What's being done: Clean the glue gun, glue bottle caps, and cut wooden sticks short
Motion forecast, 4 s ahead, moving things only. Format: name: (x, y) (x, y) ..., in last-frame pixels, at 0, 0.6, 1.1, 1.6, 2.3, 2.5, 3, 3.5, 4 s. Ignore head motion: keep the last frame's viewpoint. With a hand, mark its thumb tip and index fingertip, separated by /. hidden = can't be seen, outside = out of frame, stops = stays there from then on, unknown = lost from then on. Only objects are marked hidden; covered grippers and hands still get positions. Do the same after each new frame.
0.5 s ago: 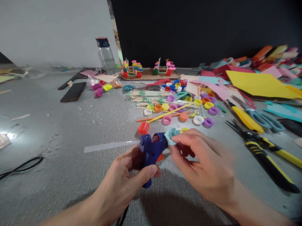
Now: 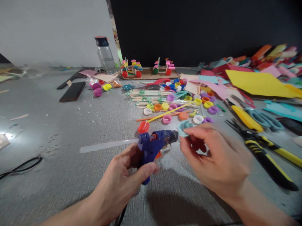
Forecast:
blue hot glue gun: (152, 144) (150, 145) (153, 150) (154, 151) (149, 141) (148, 140) (152, 143) (147, 135) (142, 128)
crumpled light blue paper: (184, 129) (169, 133) (168, 138) (175, 144) (172, 159) (183, 142) (169, 141) (180, 141) (208, 132)
left hand: (157, 160)/(158, 154) (156, 159)/(156, 152) (157, 166)/(158, 152) (158, 165)/(161, 161) (154, 158)/(155, 159) (153, 156)/(154, 152) (156, 160)/(157, 152) (150, 153)/(156, 153) (146, 145)/(147, 139)
right hand: (184, 136)/(184, 136) (174, 144)/(169, 134) (172, 142)/(170, 141) (176, 145)/(174, 146) (174, 161)/(170, 167) (184, 147)/(183, 144) (172, 150)/(166, 145) (185, 148)/(181, 143) (203, 142)/(207, 135)

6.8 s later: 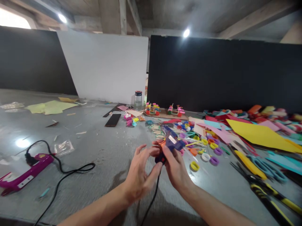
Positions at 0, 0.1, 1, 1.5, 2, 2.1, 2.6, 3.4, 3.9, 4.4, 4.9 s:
blue hot glue gun: (171, 142) (178, 143) (191, 147) (194, 150) (195, 152) (194, 152) (191, 156) (184, 164) (184, 167) stops
left hand: (158, 165)/(162, 153) (154, 163)/(161, 156) (155, 159)/(161, 160) (157, 163)/(165, 162) (159, 163)/(165, 165) (160, 163)/(165, 164) (159, 157)/(162, 155) (163, 156)/(165, 155) (162, 156)/(163, 158) (161, 156)/(163, 154) (161, 158)/(162, 158)
right hand: (165, 145)/(158, 143) (174, 143)/(165, 143) (200, 144)/(184, 157) (208, 150)/(189, 167) (210, 154)/(189, 169) (208, 153)/(187, 168) (204, 160)/(183, 173) (185, 169)/(173, 183) (186, 173)/(174, 188) (187, 172)/(175, 184) (186, 176)/(172, 187)

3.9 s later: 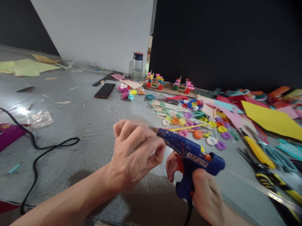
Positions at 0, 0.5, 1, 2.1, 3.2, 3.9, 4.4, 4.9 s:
blue hot glue gun: (191, 157) (193, 158) (192, 160) (196, 150) (193, 153) (194, 153) (201, 149) (198, 156)
left hand: (162, 141)/(163, 146) (161, 142)/(165, 141) (161, 144)/(162, 146) (158, 145)/(158, 149) (159, 150)/(164, 153) (161, 150)/(161, 154) (162, 144)/(157, 150) (170, 142)/(165, 145)
right hand: (194, 167)/(172, 179) (197, 166)/(175, 175) (195, 172)/(169, 178) (217, 154)/(185, 174) (211, 162)/(179, 181) (212, 162)/(178, 184) (223, 154)/(188, 174) (217, 168)/(177, 174)

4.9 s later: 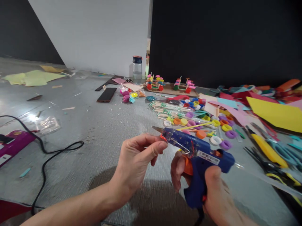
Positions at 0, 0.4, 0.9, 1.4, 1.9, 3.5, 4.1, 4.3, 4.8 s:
blue hot glue gun: (199, 156) (196, 152) (211, 144) (236, 149) (251, 161) (222, 154) (226, 158) (225, 158) (220, 158)
left hand: (169, 142)/(164, 146) (179, 156)/(175, 164) (142, 124)/(135, 139) (121, 175)/(104, 192) (204, 168)/(203, 168) outside/(62, 219) (204, 167)/(196, 166) (206, 158)/(210, 169) (200, 159)/(204, 163)
right hand: (218, 168)/(178, 175) (204, 159)/(177, 170) (237, 151)/(196, 168) (262, 148)/(218, 175) (276, 158)/(254, 217) (245, 153)/(210, 183) (248, 156)/(212, 198) (250, 163)/(201, 189) (242, 162)/(203, 195)

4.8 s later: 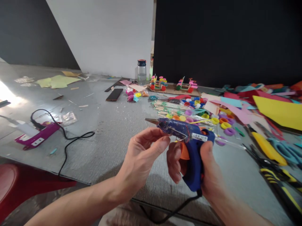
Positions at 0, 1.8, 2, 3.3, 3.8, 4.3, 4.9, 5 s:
blue hot glue gun: (191, 138) (190, 142) (183, 142) (160, 156) (164, 153) (154, 135) (151, 112) (152, 112)
right hand: (205, 140)/(177, 165) (203, 148)/(169, 159) (175, 151)/(161, 151) (165, 176)/(165, 147) (164, 172)/(165, 143) (146, 168)/(162, 131) (185, 146)/(181, 134) (190, 145)/(186, 135)

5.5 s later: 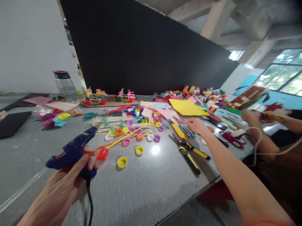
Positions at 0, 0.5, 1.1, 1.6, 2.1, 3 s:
blue hot glue gun: (74, 154) (78, 152) (87, 158) (92, 162) (94, 163) (97, 164)
yellow utility knife: (178, 131) (180, 130) (127, 143) (125, 145) (123, 146) (123, 152)
left hand: (97, 154)/(94, 155) (95, 156)/(93, 157) (99, 168)/(98, 183) (101, 171)/(104, 172) (102, 173)/(104, 172) (102, 175)/(104, 178)
right hand: (184, 125)/(185, 123) (174, 125)/(176, 122) (143, 147)/(141, 139) (142, 149)/(139, 139) (141, 151)/(139, 141) (136, 158)/(133, 147)

